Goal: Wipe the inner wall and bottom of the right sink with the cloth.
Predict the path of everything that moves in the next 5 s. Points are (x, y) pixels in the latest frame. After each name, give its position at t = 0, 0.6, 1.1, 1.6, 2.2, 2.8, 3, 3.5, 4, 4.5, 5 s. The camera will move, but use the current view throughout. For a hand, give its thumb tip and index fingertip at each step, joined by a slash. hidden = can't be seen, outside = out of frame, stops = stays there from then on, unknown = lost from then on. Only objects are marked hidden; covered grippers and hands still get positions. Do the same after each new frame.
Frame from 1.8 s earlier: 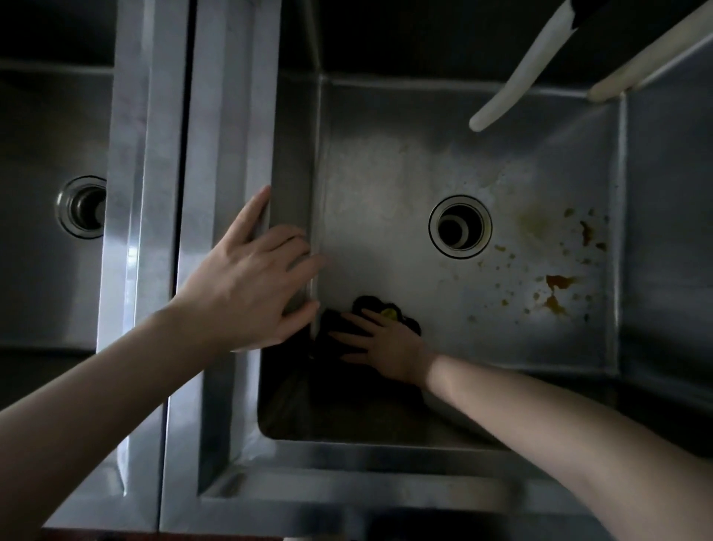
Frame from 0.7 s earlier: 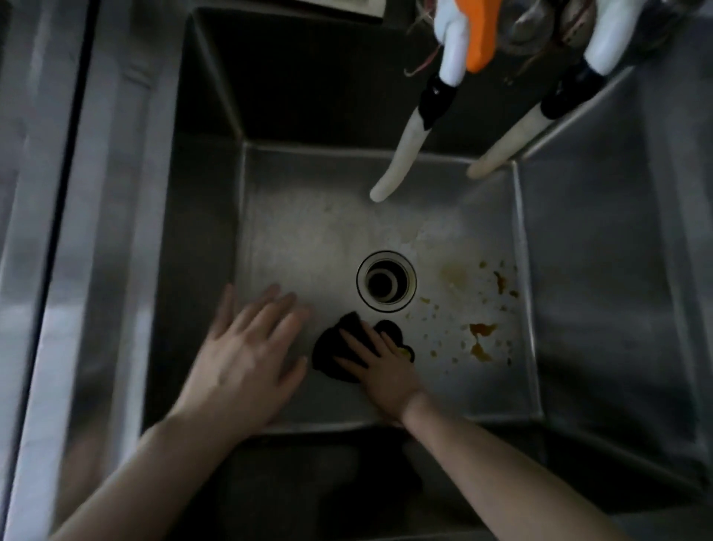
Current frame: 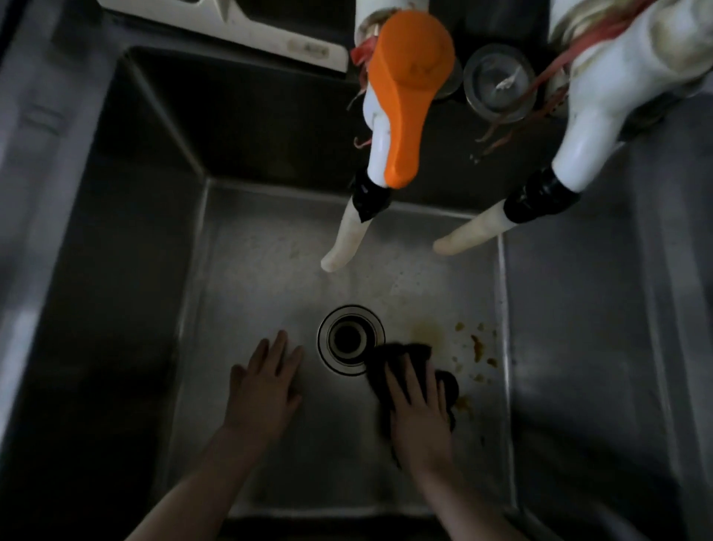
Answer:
dark gray cloth: (410, 382) (402, 346) (355, 344) (331, 438) (312, 230) (293, 282) (262, 234) (383, 280) (394, 391) (449, 280) (452, 394)
left hand: (288, 430)/(290, 370) (294, 382)/(299, 340) (261, 404)/(263, 367) (246, 404)/(255, 370) (241, 344)/(245, 307) (222, 372)/(219, 358) (215, 360)/(210, 334) (304, 385)/(305, 336) (324, 400)/(313, 332) (352, 429)/(366, 363) (364, 405)/(386, 378)
right hand: (396, 419)/(389, 369) (382, 376)/(373, 338) (346, 369)/(336, 326) (340, 498)/(310, 477) (307, 258)/(289, 225) (288, 317)/(270, 283) (250, 269)/(231, 236) (376, 309)/(356, 279) (380, 457)/(367, 406) (440, 303)/(430, 271) (451, 444)/(428, 396)

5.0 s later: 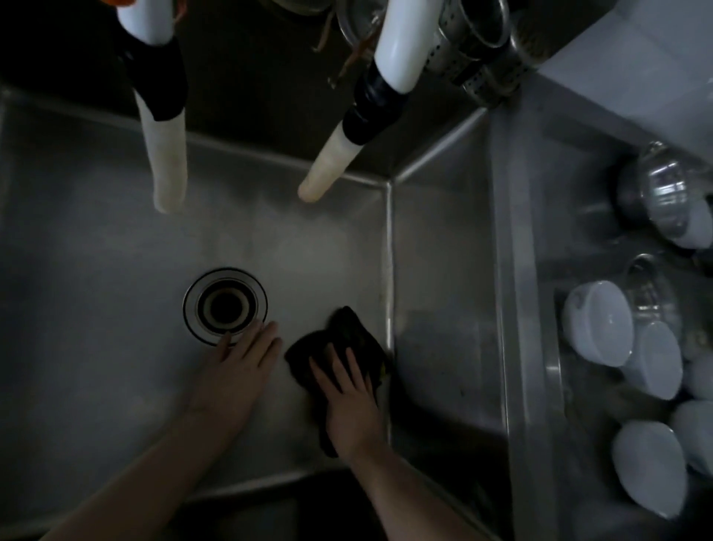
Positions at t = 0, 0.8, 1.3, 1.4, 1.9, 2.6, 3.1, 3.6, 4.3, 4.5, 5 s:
dark gray cloth: (336, 357) (388, 303) (433, 246) (441, 209) (434, 391) (399, 269) (383, 414) (302, 453) (316, 367) (238, 373) (162, 379)
left hand: (240, 377)/(267, 346) (228, 404)/(253, 370) (236, 405)/(262, 379) (260, 382)/(289, 347) (256, 419)/(284, 374) (189, 473)/(226, 416) (229, 433)/(252, 392) (153, 485)/(190, 423) (130, 450)/(153, 385) (110, 452)/(132, 382) (91, 452)/(105, 392)
right hand: (333, 405)/(312, 361) (381, 331)/(375, 310) (424, 286)/(423, 271) (432, 245)/(429, 226) (436, 449)/(433, 430) (392, 300)/(385, 272) (378, 444)/(374, 426) (312, 493)/(277, 465) (303, 413)/(278, 374) (236, 436)/(192, 408) (201, 436)/(175, 399)

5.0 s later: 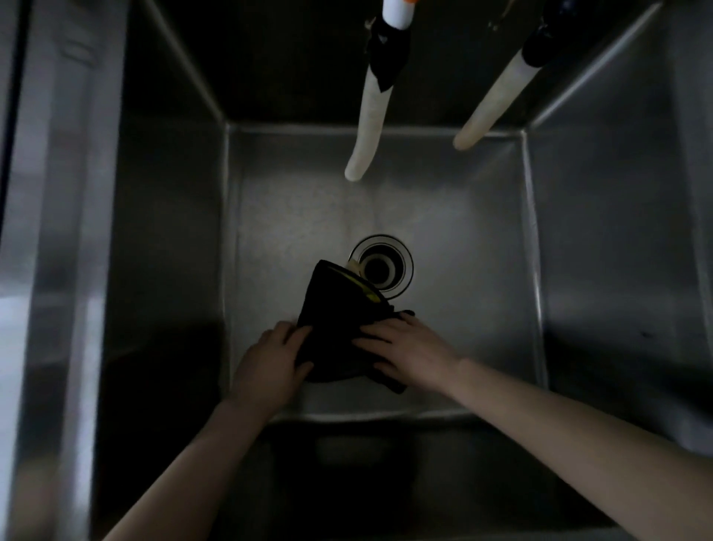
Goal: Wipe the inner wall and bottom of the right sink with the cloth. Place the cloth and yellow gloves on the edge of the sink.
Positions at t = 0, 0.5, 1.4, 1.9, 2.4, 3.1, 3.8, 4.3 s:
dark gray cloth: (343, 323) (344, 311) (162, 282) outside outside outside outside outside
left hand: (306, 373)/(307, 332) (316, 351)/(327, 324) outside unknown
right hand: (377, 369)/(354, 339) (375, 348)/(360, 327) outside unknown

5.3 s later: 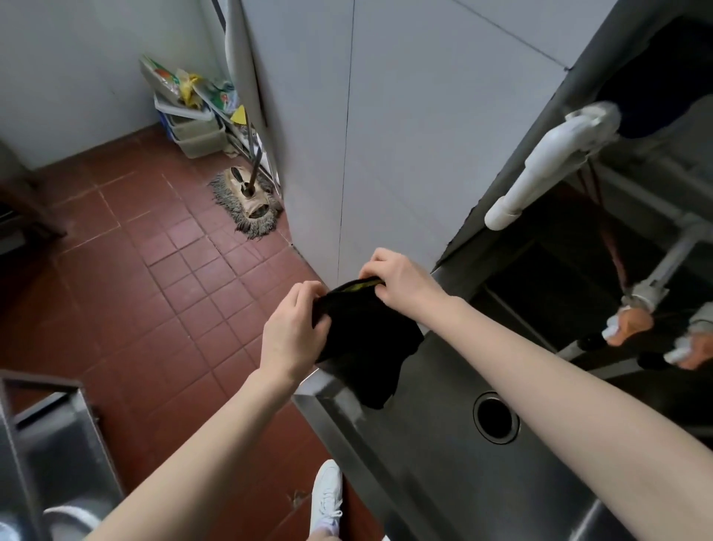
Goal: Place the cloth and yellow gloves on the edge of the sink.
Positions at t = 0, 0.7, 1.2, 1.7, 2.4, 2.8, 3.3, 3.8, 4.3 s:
dark gray cloth: (365, 337) (368, 347) (375, 357) stops
olive-yellow cloth: (590, 421) (590, 421) (590, 421) (592, 418) (563, 432) (568, 449) (486, 444) (434, 327) (428, 305)
left hand: (320, 317)/(321, 296) (354, 411)/(368, 379) (481, 425)/(475, 420) (586, 442)/(593, 437) (580, 433)/(574, 424) (574, 441)/(575, 432) (483, 437)/(481, 426) (415, 314)/(427, 315) (421, 333)/(411, 296)
right hand: (383, 283)/(362, 279) (410, 373)/(388, 336) (549, 441)/(539, 425) (614, 465)/(614, 444) (608, 436)/(601, 432) (601, 467)/(606, 458) (519, 426)/(510, 423) (447, 286)/(446, 289) (428, 323)/(424, 297)

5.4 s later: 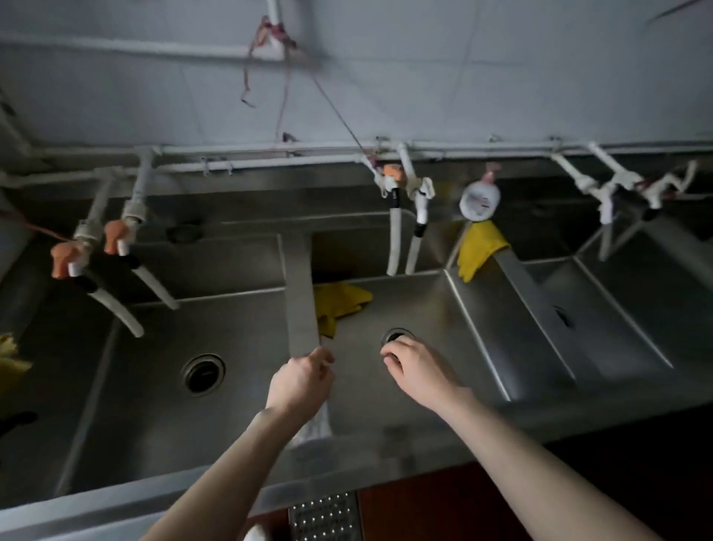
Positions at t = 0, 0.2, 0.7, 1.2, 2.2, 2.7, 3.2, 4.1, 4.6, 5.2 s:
yellow rubber glove: (479, 247) (479, 247) (479, 247) (488, 242) (464, 298) (389, 350) (304, 334) (329, 411) stops
left hand: (326, 366)/(332, 357) (386, 365)/(389, 358) (471, 294)/(469, 292) (506, 249)/(495, 240) (507, 270)/(487, 273) (405, 350)/(404, 333) (295, 338)/(296, 335) (318, 337)/(321, 333) (349, 309)/(346, 299) (338, 325)/(332, 311)
right hand: (387, 353)/(383, 352) (442, 354)/(437, 350) (513, 289)/(508, 284) (521, 248)/(512, 235) (514, 273)/(507, 267) (455, 321)/(447, 320) (370, 310)/(350, 310) (356, 351)/(346, 336) (365, 310)/(354, 299) (363, 311)/(354, 304)

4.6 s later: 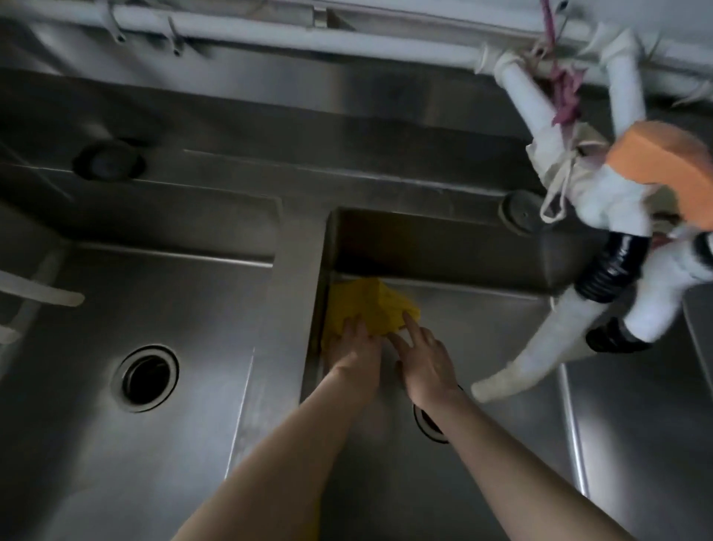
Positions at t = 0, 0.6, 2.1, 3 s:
yellow rubber glove: (365, 309) (369, 309) outside outside
left hand: (373, 349)/(374, 324) (352, 356)/(349, 325) outside outside
right hand: (400, 355)/(387, 327) (396, 351)/(387, 328) outside outside

